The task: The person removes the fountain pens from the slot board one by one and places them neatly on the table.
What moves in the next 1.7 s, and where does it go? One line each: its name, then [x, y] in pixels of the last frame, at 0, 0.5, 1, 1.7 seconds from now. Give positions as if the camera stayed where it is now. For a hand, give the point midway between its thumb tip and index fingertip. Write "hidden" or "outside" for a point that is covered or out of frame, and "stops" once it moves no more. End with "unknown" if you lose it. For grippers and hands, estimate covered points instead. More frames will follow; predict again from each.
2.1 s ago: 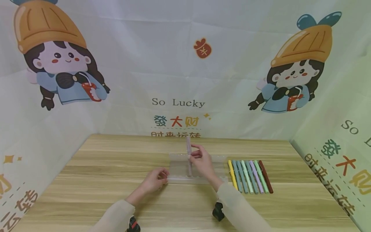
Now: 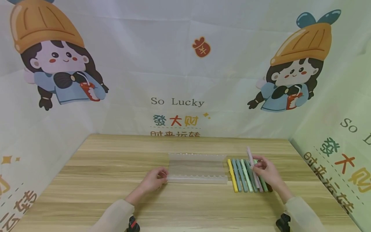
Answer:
pale pink fountain pen: [253, 168] [265, 171] [271, 173] [271, 175]
right hand: [243, 159] [254, 162] [260, 165] [260, 166]

